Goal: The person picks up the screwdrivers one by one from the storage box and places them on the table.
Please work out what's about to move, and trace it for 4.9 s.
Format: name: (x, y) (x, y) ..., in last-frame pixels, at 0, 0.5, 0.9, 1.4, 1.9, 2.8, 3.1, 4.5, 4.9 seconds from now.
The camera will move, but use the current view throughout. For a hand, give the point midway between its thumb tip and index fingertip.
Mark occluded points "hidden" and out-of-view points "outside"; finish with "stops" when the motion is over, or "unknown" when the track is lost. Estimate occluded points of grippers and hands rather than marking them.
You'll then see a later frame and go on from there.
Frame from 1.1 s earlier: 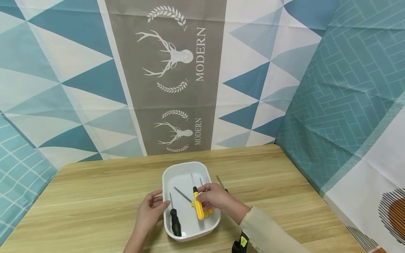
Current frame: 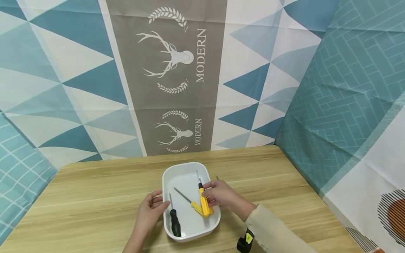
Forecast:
yellow screwdriver with black collar: (202, 195) (206, 193) (211, 191) (218, 187) (224, 187) (233, 189) (235, 189) stops
right hand: (198, 194) (202, 192) (207, 189) (215, 186) (221, 185) (230, 187) (232, 189) stops

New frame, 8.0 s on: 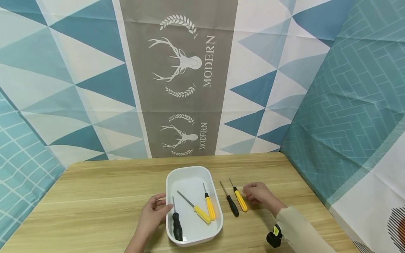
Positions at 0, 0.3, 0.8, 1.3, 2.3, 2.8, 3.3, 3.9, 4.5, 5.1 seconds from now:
right hand: (242, 192) (240, 189) (234, 188) (229, 188) (216, 190) (211, 193) (207, 196) (197, 200) (189, 209) (182, 213)

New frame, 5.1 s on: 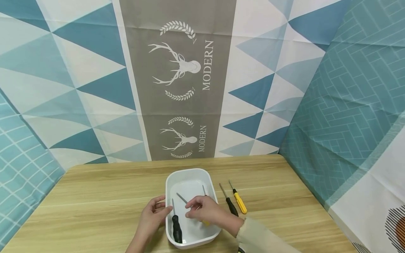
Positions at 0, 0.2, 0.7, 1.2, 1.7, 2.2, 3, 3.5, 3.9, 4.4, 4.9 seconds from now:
right hand: (182, 215) (180, 216) (177, 217) (174, 217) (172, 218) (171, 219) (169, 223) (169, 225) (169, 225) (169, 225) (172, 225)

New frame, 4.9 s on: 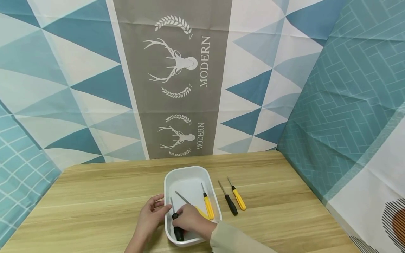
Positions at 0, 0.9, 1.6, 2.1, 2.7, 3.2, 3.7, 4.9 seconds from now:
screwdriver with thick black handle: (177, 220) (184, 214) (187, 213) (189, 212) (191, 210) (193, 208) (194, 205) (201, 200)
right hand: (171, 224) (178, 217) (181, 215) (182, 214) (185, 213) (186, 211) (188, 208) (195, 202)

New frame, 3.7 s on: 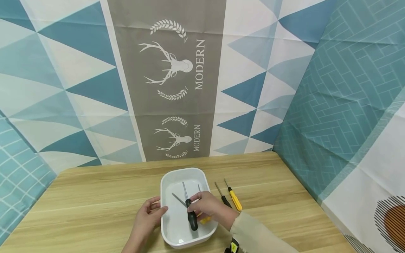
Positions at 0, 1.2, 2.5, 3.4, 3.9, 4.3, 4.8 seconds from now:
screwdriver with thick black handle: (190, 207) (197, 201) (205, 198) (214, 195) (218, 194) (223, 193) (228, 193)
right hand: (184, 210) (191, 203) (200, 199) (208, 195) (213, 195) (218, 194) (224, 194)

